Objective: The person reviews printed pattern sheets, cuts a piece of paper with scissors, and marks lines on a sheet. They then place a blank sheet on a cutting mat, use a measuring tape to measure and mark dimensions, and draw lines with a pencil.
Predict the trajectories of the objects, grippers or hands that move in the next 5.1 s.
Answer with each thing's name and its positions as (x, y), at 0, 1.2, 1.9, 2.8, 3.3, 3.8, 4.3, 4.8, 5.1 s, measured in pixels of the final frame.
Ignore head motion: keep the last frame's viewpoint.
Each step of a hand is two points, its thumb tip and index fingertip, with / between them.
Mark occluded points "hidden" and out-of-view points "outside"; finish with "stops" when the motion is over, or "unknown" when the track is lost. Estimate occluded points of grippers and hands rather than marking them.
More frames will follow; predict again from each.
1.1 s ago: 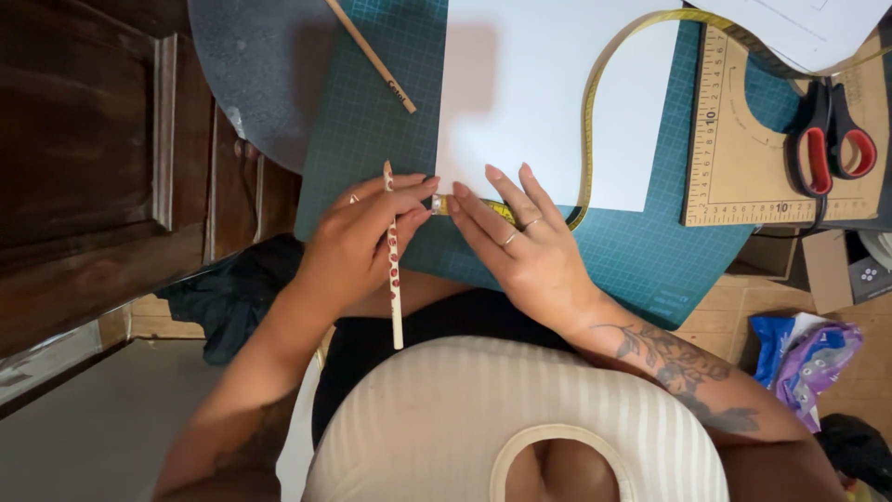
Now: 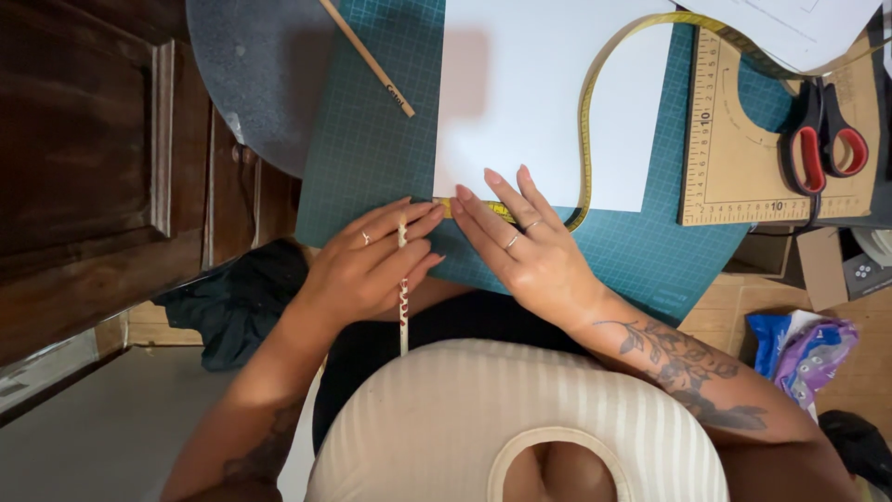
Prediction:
white pencil with red pattern: (403, 284) (408, 282) (410, 282) (407, 280) (309, 247) (382, 171) (391, 184) (369, 175) (305, 144)
left hand: (440, 255)/(433, 247) (438, 250)/(430, 245) (440, 247)/(432, 243) (442, 245)/(430, 241) (343, 204)/(381, 186) (452, 173)/(471, 181) (450, 177)/(457, 200) (435, 160)/(449, 182) (381, 122)/(403, 138)
right hand: (466, 223)/(453, 210) (468, 233)/(457, 212) (490, 251)/(463, 222) (505, 266)/(468, 213) (528, 272)/(465, 218) (525, 276)/(465, 217) (518, 268)/(464, 218) (520, 269)/(465, 216) (512, 280)/(464, 222)

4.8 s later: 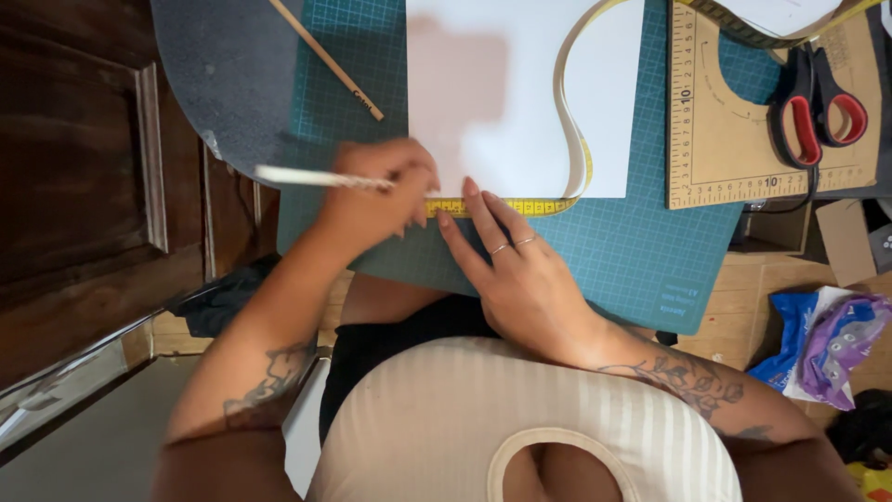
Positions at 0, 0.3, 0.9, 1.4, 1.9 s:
white pencil with red pattern: (346, 181) (275, 157) (290, 146) (230, 295) (299, 288)
yellow measuring tape: (569, 40) (575, 29) (632, 2) outside (831, 40)
left hand: (411, 162)/(427, 183) (350, 128)/(372, 142) (361, 121)/(388, 111) (162, 245)/(304, 253) (344, 198)/(339, 249)
right hand: (507, 265)/(445, 216) (502, 276)/(445, 221) (460, 326)/(450, 315) outside outside

